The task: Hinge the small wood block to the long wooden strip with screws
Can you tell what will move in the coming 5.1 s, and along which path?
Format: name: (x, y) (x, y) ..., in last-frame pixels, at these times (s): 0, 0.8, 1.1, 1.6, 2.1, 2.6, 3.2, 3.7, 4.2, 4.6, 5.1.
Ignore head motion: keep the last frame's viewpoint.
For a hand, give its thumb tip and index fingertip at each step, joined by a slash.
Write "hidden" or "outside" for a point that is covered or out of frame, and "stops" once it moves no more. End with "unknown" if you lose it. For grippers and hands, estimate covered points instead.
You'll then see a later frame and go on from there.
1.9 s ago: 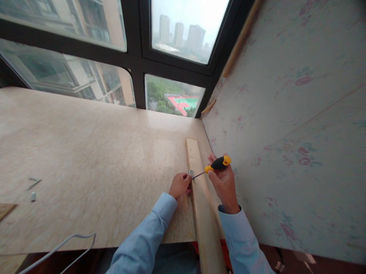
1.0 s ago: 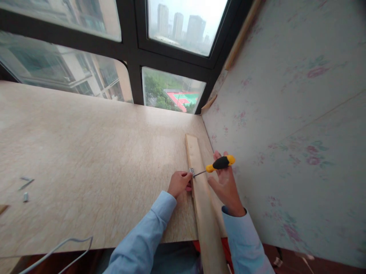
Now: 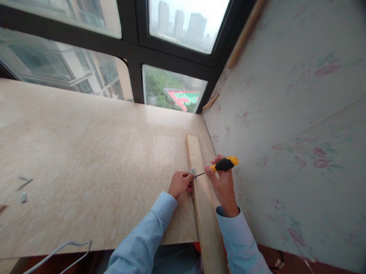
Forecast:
right hand: (207, 168)/(217, 157) (214, 165)/(225, 152) (215, 164)/(230, 151) (218, 162)/(233, 148) (220, 160)/(232, 144) (221, 162)/(234, 145) (220, 157)/(233, 158) (217, 160)/(223, 151) (220, 161)/(231, 146) (220, 162)/(238, 146) (221, 166)/(240, 146)

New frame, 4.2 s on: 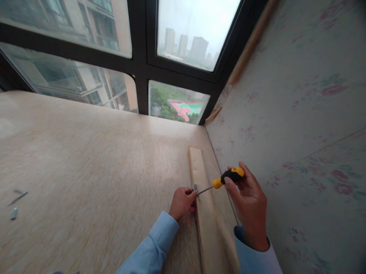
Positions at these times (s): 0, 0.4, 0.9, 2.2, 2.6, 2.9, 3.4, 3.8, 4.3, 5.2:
yellow and black screwdriver: (222, 181) (224, 183) (225, 185) (224, 184) (227, 187) (238, 189) (242, 203) (216, 203) (214, 205) (219, 211)
left hand: (196, 192)/(198, 197) (197, 192)/(198, 196) (197, 192)/(198, 195) (198, 192)/(198, 195) (196, 191)/(197, 194) (196, 192)/(197, 197) (195, 192)/(195, 195) stops
right hand: (226, 179)/(238, 162) (227, 181)/(245, 163) (228, 185)/(248, 163) (224, 184)/(242, 164) (236, 187)/(247, 169) (253, 191)/(265, 175) (246, 187)/(244, 182) (213, 186)/(213, 185) (212, 187)/(211, 185) (205, 192)/(206, 189)

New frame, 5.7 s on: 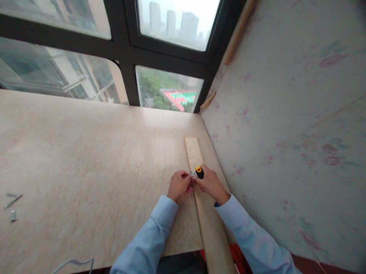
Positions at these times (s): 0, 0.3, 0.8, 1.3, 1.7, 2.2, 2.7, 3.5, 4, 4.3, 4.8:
yellow and black screwdriver: (200, 174) (197, 176) (197, 176) (180, 185) (131, 209) (97, 220) (105, 215) (114, 214) (102, 213) (71, 218) (5, 217)
small metal hinge: (193, 176) (191, 176) (191, 176) (173, 179) (129, 194) (94, 209) (93, 209) (106, 205) (83, 213) (7, 237) outside
metal screw: hidden hidden hidden hidden hidden hidden hidden hidden (96, 210) (62, 214) outside
left hand: (191, 177)/(192, 178) (191, 177)/(191, 180) (191, 179)/(190, 180) (177, 178)/(172, 184) (128, 194)/(125, 199) (86, 217)/(94, 210) (84, 219)/(89, 219) (100, 209)/(110, 202) (78, 213)/(83, 209) (10, 240)/(5, 235) outside
right hand: (194, 177)/(198, 176) (194, 178)/(196, 177) (195, 178)/(194, 177) (178, 184)/(172, 174) (133, 204)/(124, 191) (97, 216)/(91, 195) (95, 216)/(101, 192) (110, 212)/(108, 193) (86, 215)/(100, 188) (37, 212)/(70, 186) outside

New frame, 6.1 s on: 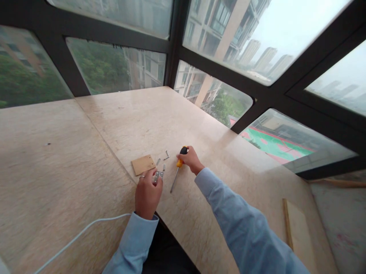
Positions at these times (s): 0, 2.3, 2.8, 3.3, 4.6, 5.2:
long wooden strip: (299, 232) outside outside (223, 223) (168, 182) (171, 170)

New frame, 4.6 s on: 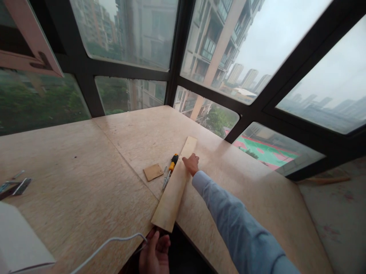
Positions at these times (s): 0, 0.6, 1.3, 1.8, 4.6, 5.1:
long wooden strip: (176, 185) (179, 174) stops
left hand: (159, 232)/(154, 232) (170, 231)/(167, 225) (256, 217)/(250, 219) (255, 228)/(249, 232) (243, 221)/(244, 225) (226, 224)/(231, 221)
right hand: (183, 157)/(189, 155) (225, 186)/(221, 186) (302, 241)/(291, 241) (298, 240)/(286, 239) unknown

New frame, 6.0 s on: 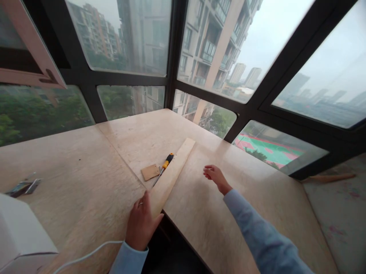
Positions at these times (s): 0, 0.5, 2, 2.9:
long wooden strip: (170, 176) (168, 178) (307, 253) outside
left hand: (158, 211)/(148, 191) (155, 216)/(147, 196) outside outside
right hand: (204, 169)/(205, 169) (174, 151)/(189, 149) (286, 192)/(298, 190) (299, 230)/(312, 227)

